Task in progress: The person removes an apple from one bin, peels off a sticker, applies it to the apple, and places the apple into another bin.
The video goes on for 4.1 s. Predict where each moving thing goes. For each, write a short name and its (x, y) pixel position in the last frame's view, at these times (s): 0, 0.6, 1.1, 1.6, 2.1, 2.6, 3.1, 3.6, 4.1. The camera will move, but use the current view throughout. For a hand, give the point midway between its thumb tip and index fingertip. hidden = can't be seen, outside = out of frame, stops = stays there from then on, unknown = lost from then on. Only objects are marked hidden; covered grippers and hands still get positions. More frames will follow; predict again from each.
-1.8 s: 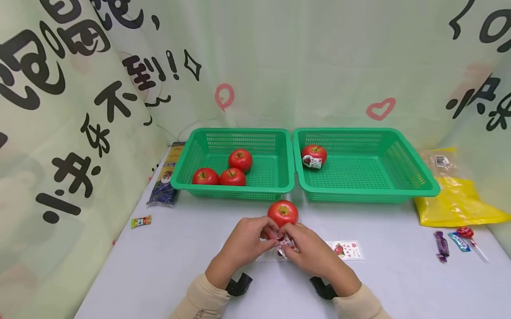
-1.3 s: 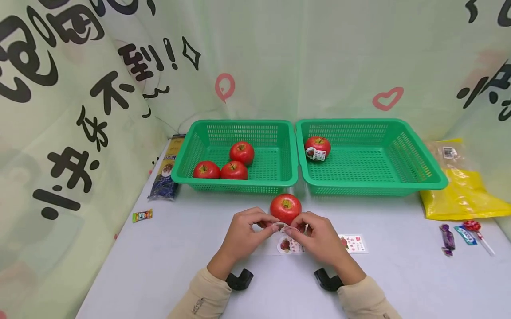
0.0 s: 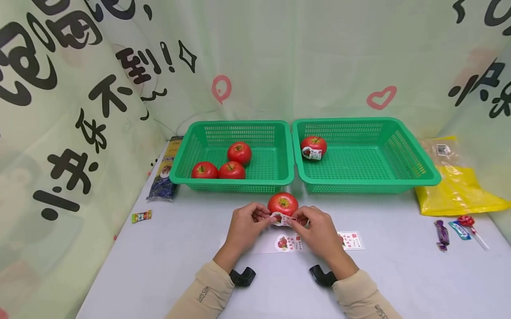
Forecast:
red apple: (283, 206) (283, 210) (279, 218) (277, 221) (276, 221) (277, 221) stops
white fruit sticker: (282, 219) (283, 222) (280, 232) (279, 234) (279, 235) stops

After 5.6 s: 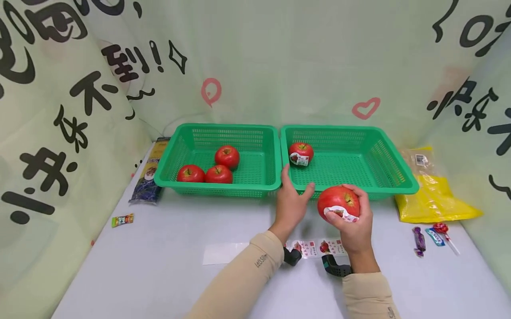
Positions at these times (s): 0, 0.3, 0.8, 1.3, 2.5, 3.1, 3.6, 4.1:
red apple: (338, 205) (358, 174) (332, 142) (327, 153) stops
white fruit sticker: (341, 214) (358, 182) (330, 144) (326, 158) stops
left hand: (306, 172) (306, 173) (306, 173) (306, 174) (306, 185) (224, 184) (181, 174) (181, 175)
right hand: (340, 196) (355, 165) (331, 140) (327, 149) (307, 178) (302, 201) (299, 208) (277, 175)

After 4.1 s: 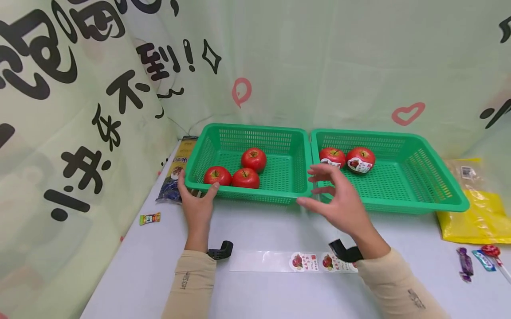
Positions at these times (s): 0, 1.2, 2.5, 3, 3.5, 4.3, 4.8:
red apple: (254, 160) (253, 160) (309, 218) (323, 225) (313, 226) (300, 226) (300, 227)
right hand: (310, 182) (254, 157) (310, 209) (324, 218) (316, 216) (306, 219) (322, 224)

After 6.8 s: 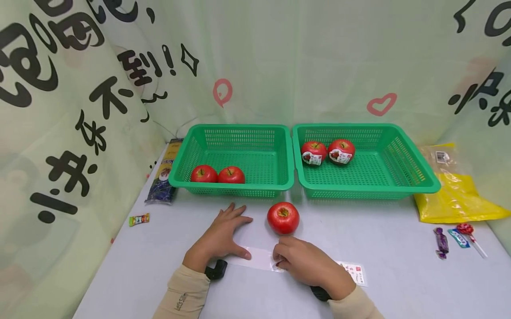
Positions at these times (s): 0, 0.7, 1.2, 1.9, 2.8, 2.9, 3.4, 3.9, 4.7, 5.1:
red apple: (283, 218) (283, 218) (283, 218) (283, 218) (283, 218) (283, 218) (282, 218) (278, 223) (277, 226) (277, 227)
white fruit sticker: (281, 262) (298, 231) (288, 244) (282, 239) (283, 232) (282, 231) (284, 230) (280, 236) (278, 238) (277, 240)
left hand: (259, 236) (259, 237) (260, 236) (279, 236) (281, 231) (281, 230) (282, 216) (281, 222) stops
right hand: (285, 262) (300, 226) (293, 237) (293, 236) (299, 231) (299, 230) (297, 219) (290, 223) stops

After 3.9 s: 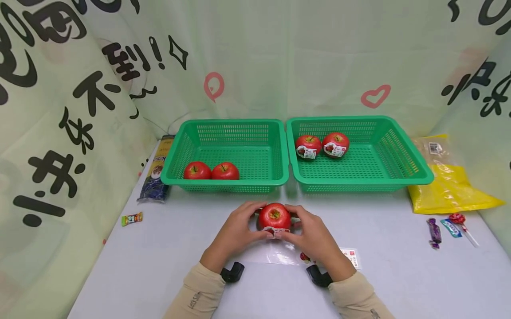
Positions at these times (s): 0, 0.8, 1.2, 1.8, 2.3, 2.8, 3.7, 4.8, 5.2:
red apple: (274, 219) (273, 222) (272, 223) (272, 223) (272, 224) (272, 224) (283, 226) (337, 202) (369, 131)
white fruit sticker: (275, 232) (274, 234) (273, 236) (273, 235) (273, 234) (273, 235) (286, 236) (338, 214) (369, 136)
left hand: (277, 218) (273, 219) (276, 217) (275, 218) (276, 223) (275, 223) (283, 222) (310, 168) (311, 168)
right hand: (286, 219) (284, 223) (284, 222) (285, 223) (284, 227) (284, 227) (286, 220) (337, 192) (368, 125)

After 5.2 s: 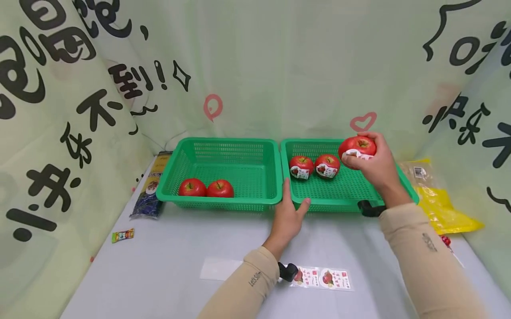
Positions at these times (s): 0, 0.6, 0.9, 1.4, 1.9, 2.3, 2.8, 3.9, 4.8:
red apple: (357, 152) (353, 155) (353, 162) (352, 167) stops
white fruit sticker: (357, 156) (351, 155) (351, 164) (351, 172) stops
left hand: (303, 186) (304, 188) (304, 187) (304, 187) (303, 187) (297, 205) (225, 207) (180, 190) (180, 190)
right hand: (356, 146) (355, 150) (357, 156) (355, 161) (342, 141) (312, 183) (302, 224) (296, 220) (221, 180)

